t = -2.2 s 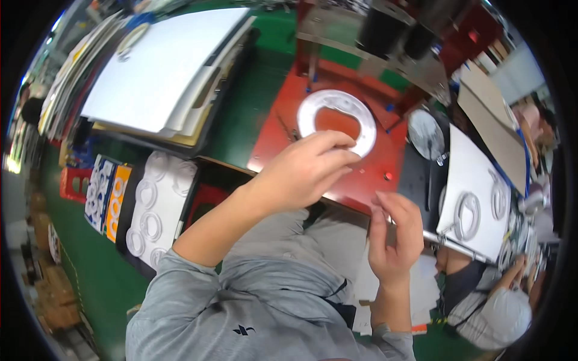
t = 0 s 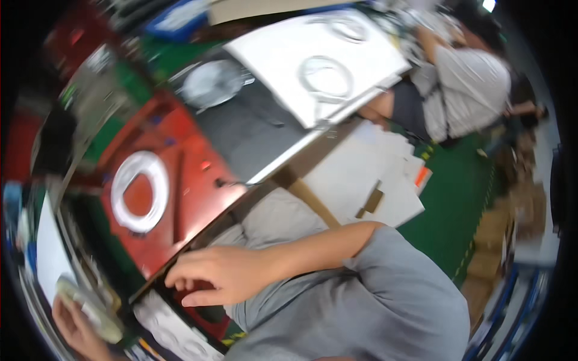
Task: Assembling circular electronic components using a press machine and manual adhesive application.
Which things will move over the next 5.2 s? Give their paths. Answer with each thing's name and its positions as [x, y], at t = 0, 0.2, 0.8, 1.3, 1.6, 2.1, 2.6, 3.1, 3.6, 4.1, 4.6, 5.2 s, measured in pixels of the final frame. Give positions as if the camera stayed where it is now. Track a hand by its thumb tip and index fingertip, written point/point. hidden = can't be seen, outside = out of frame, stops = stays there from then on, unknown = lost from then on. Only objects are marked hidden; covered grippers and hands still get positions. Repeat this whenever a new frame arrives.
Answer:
cream toothed ring with grey strap: [88, 310] [143, 293] [202, 243] [231, 251] [230, 246] [150, 244] [180, 239] [184, 241] [178, 278] [183, 272] [174, 291] [179, 290]
black adhesive brush: [257, 106] [257, 106] [257, 106] [257, 106] [257, 106] [247, 98] [248, 89] [238, 75] [256, 91] [233, 167] [185, 221] [267, 96]
left hand: [68, 306]/[58, 294] [131, 287]/[113, 280] [177, 290]/[167, 276] [213, 280]/[200, 262] [214, 270]/[202, 252] [157, 271]/[157, 251] [172, 265]/[163, 250] [175, 267]/[164, 254] [161, 280]/[150, 265] [158, 273]/[136, 262] [149, 281]/[131, 274] [161, 283]/[136, 275]
right hand: [191, 303]/[175, 286] [191, 318]/[164, 287] [207, 258]/[203, 232] [226, 274]/[221, 241] [224, 272]/[222, 238] [256, 112]/[258, 95] [256, 100]/[265, 96] [250, 80]/[255, 78] [274, 98]/[270, 99] [268, 175]/[248, 161] [239, 201]/[200, 199] [289, 108]/[282, 95]

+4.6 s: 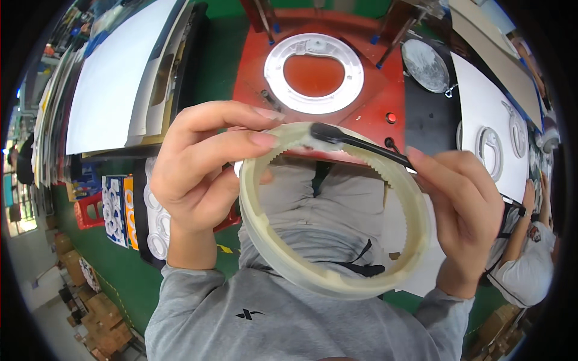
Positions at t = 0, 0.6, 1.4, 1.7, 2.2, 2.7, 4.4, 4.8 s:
cream toothed ring with grey strap: [334, 210] [326, 214] [329, 105] [332, 72] [328, 56] [326, 59] [335, 54] [332, 54]
black adhesive brush: [366, 146] [463, 123] [438, 112] stops
left hand: [263, 160]/[265, 136] [274, 174]/[266, 142] [282, 96]/[269, 80] [292, 63]/[273, 59] [287, 68]/[276, 64] [291, 102]/[270, 70] [345, 96]/[329, 58] [332, 86]/[326, 54]
right hand: [428, 184]/[420, 154] [467, 148]/[467, 133] [416, 151]/[431, 140] [314, 106]/[319, 84] [328, 83]/[335, 71] [327, 87]/[333, 74] unknown

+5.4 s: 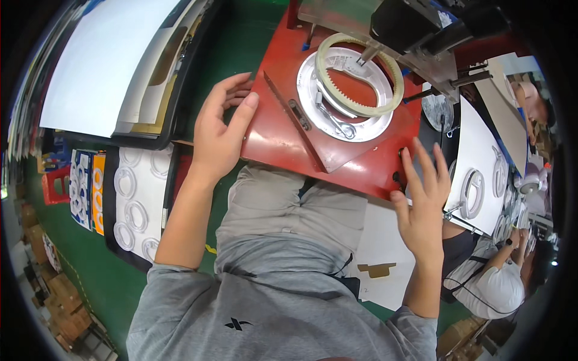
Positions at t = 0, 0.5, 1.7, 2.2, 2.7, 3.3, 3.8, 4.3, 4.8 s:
cream toothed ring with grey strap: [359, 76] [359, 76] [358, 74] [347, 77] [350, 77] [352, 79] [354, 85] [349, 93] [352, 91]
left hand: [255, 98]/[248, 77] [257, 98]/[256, 82] [336, 110]/[337, 100] [309, 117]/[316, 111] [310, 113]/[313, 105] [299, 131]/[316, 113] [292, 129]/[313, 110] [308, 95]/[301, 77] [314, 76]/[321, 64]
right hand: [393, 192]/[408, 153] [416, 159]/[420, 140] [376, 118]/[374, 104] [363, 121]/[359, 109] [370, 121]/[364, 106] [375, 126]/[365, 108] [364, 133]/[359, 114] [352, 134]/[349, 117] [359, 142]/[346, 117]

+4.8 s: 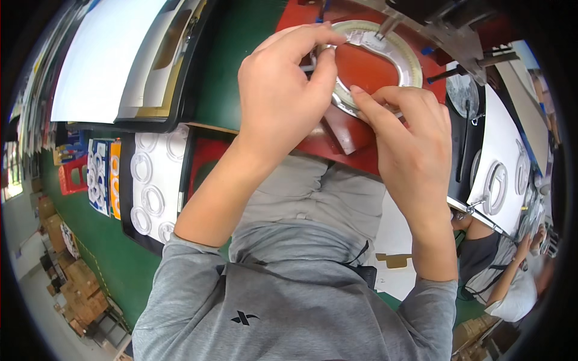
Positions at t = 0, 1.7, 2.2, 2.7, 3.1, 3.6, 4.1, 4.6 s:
cream toothed ring with grey strap: [370, 69] [363, 69] [380, 189] [473, 184] [512, 154] [515, 156] [519, 159] [519, 159]
white plastic ring housing: [368, 71] [363, 69] [377, 160] [468, 182] [511, 155] [514, 156] [519, 159] [519, 159]
large white cover sheet: [104, 59] [104, 59] [104, 59] [104, 59] [104, 59] [104, 59] [104, 59] [61, 86]
left hand: [327, 52]/[334, 39] [327, 56]/[308, 42] [320, 218]/[325, 181] [386, 232]/[405, 205] [371, 234]/[387, 223] [346, 216]/[347, 206] [111, 129]/[101, 102] [86, 173]/[73, 161]

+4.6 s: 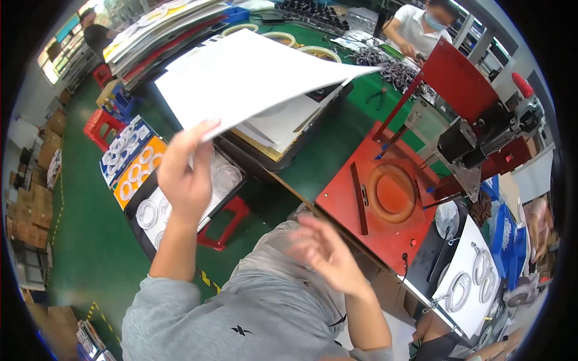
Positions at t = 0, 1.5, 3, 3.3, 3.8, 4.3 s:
large white cover sheet: [257, 81] outside [402, 312] stops
white plastic ring housing: hidden [202, 179] [390, 191] stops
cream toothed ring with grey strap: hidden hidden [259, 94] [259, 97] [335, 225] [374, 261]
left hand: [207, 143]/[212, 127] [208, 171]/[209, 167] [277, 84]/[292, 82] [277, 89]/[288, 85] [327, 184]/[336, 173] [328, 254]/[343, 237]
right hand: [308, 249]/[302, 220] outside [335, 279]/[334, 273] [329, 280]/[327, 275] [363, 264]/[370, 231] [379, 268]/[391, 260]

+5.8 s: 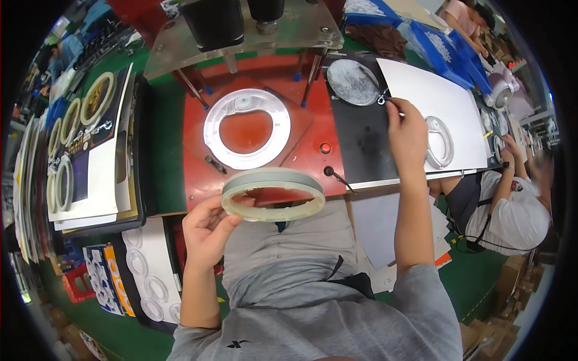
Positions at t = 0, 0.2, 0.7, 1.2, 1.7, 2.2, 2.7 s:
black adhesive brush: [387, 97] [387, 110] [352, 171] [300, 194] [395, 118] [374, 112] [357, 130]
cream toothed ring with grey strap: [273, 195] [276, 221] [300, 237] [281, 249] [264, 274] [266, 225] [271, 134]
left hand: [238, 217]/[235, 195] [232, 225]/[233, 203] [229, 220]/[241, 199] [211, 222]/[211, 207] [217, 246]/[195, 219] [208, 221]/[201, 194] [233, 140]/[219, 131]
right hand: [391, 105]/[392, 103] [402, 129]/[397, 124] [392, 193]/[385, 174] [380, 203]/[362, 183] [407, 137]/[403, 122] [383, 132]/[385, 120] [262, 179]/[263, 155]

